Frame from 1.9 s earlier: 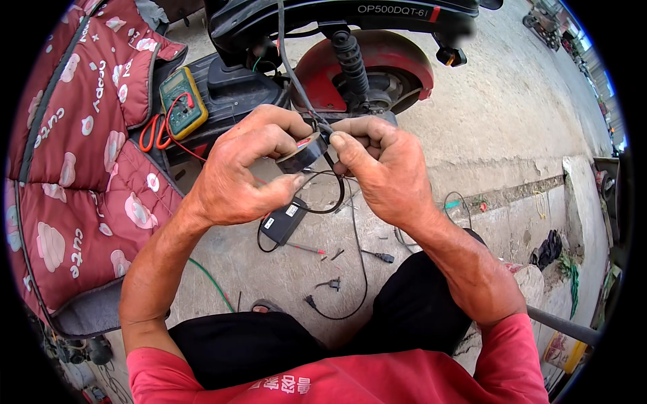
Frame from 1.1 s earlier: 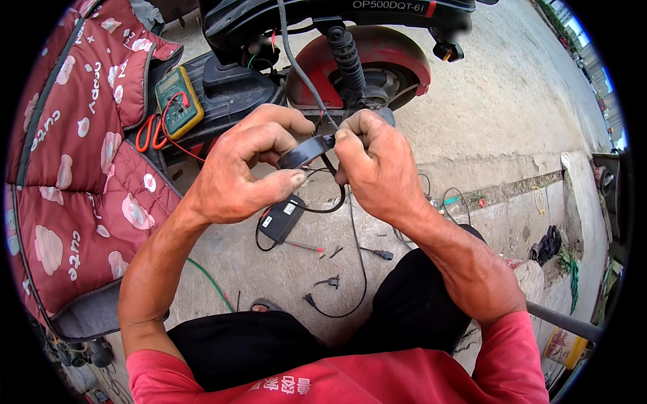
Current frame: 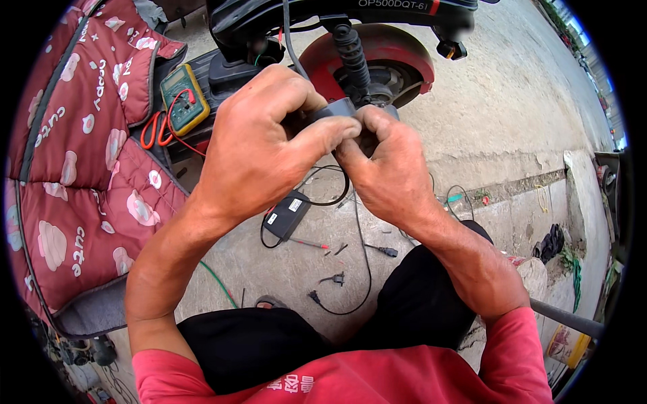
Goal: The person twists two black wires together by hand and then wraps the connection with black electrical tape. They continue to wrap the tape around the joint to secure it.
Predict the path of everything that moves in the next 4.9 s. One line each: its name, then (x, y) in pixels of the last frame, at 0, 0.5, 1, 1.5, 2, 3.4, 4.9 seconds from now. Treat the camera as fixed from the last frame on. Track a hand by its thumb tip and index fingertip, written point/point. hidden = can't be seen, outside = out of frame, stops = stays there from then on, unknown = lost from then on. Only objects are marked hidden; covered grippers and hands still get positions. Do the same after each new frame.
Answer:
roll of black electrical tape: (332, 111) (339, 100) (338, 98) (340, 110) (347, 109) (330, 136) (319, 139)
spliced black and grey cable: (342, 170) (327, 147) (322, 145) (325, 127) (335, 125) (347, 122) (339, 127)
left hand: (330, 130)/(316, 118) (321, 128)/(330, 107) (331, 112)/(323, 97) (315, 94)/(317, 82) (332, 134)/(326, 127) (325, 169)/(321, 145) (318, 170)/(307, 151)
right hand: (343, 139)/(345, 137) (337, 141)/(335, 138) (333, 139)/(341, 128) (336, 136)/(343, 132) (346, 129)/(350, 133) (357, 123)/(352, 140) (349, 143)/(356, 138)

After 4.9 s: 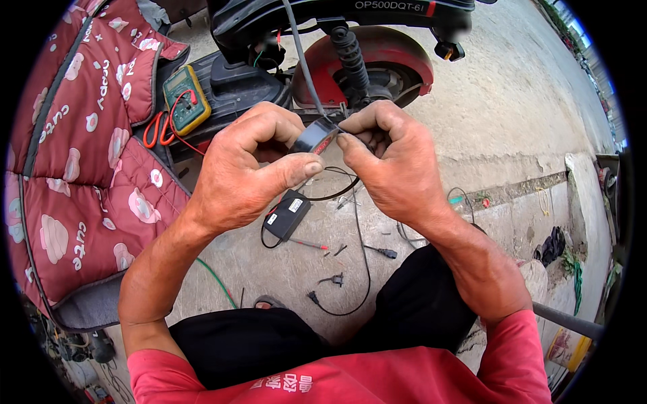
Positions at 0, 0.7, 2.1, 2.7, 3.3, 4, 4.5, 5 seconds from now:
roll of black electrical tape: (314, 138) (335, 99) (343, 114) (334, 137) (321, 139) (299, 149) (294, 158) (288, 166)
spliced black and grey cable: (335, 127) (334, 136) (330, 129) (326, 121) (322, 127) (318, 138) (312, 139) (305, 140)
left hand: (313, 169)/(302, 150) (331, 108)/(325, 86) (329, 147)/(315, 135) (319, 135)/(314, 122) (318, 161)/(311, 144) (307, 177)/(292, 152) (308, 176)/(298, 142) (305, 184)/(298, 154)
right hand: (345, 143)/(351, 137) (336, 151)/(340, 144) (343, 139)/(359, 137) (345, 126)/(351, 129) (337, 132)/(342, 136) (326, 138)/(323, 134) (319, 141)/(323, 144) (314, 142)/(319, 143)

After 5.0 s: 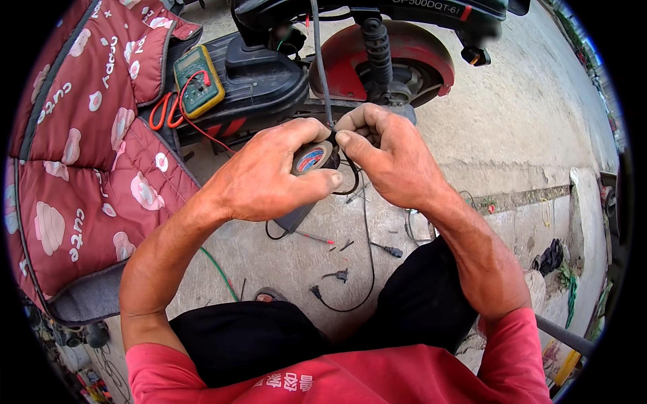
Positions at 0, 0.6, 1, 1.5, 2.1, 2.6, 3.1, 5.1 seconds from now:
roll of black electrical tape: (313, 160) (322, 163) (358, 200) (325, 194) (339, 127) (345, 124) (344, 134) hidden
spliced black and grey cable: (333, 133) (329, 129) (335, 124) (357, 120) (385, 122) (392, 118) (391, 128) (386, 141)
left hand: (333, 181)/(324, 148) (346, 179)/(318, 149) (382, 234)/(373, 196) (337, 213)/(339, 194) (372, 133)/(372, 124) (376, 133)/(372, 132) (375, 145)/(373, 136) (374, 152)/(370, 162)
right hand: (343, 137)/(346, 137) (338, 130)/(338, 134) (344, 124)/(341, 133) (368, 120)/(357, 128) (403, 147)/(390, 130) (410, 147)/(402, 131) (402, 146)/(392, 135) (389, 160)/(392, 148)

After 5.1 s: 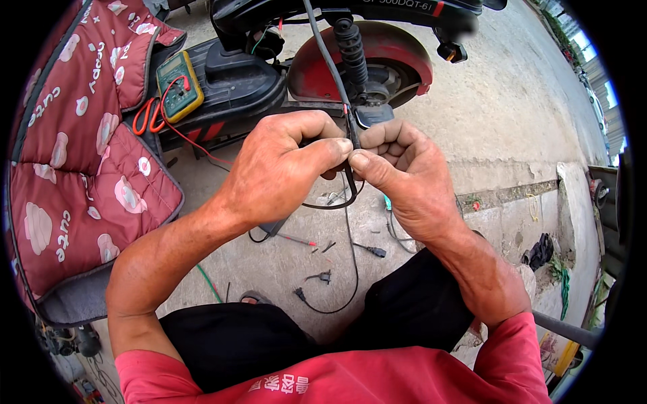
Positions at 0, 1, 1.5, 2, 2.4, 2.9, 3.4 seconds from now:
roll of black electrical tape: hidden hidden hidden (304, 158) (304, 170) (292, 179) (303, 153)
left hand: (339, 146)/(337, 157) (354, 132)/(342, 135) (356, 134)/(343, 146) (316, 101)/(334, 102) (301, 113)/(332, 108) (304, 193)/(303, 173) (318, 190)/(313, 118)
right hand: (354, 153)/(359, 142) (364, 144)/(358, 147) (356, 149)/(353, 145) (355, 147)/(350, 153) (356, 152)/(351, 154) (363, 148)/(355, 153) (356, 155)/(348, 151)

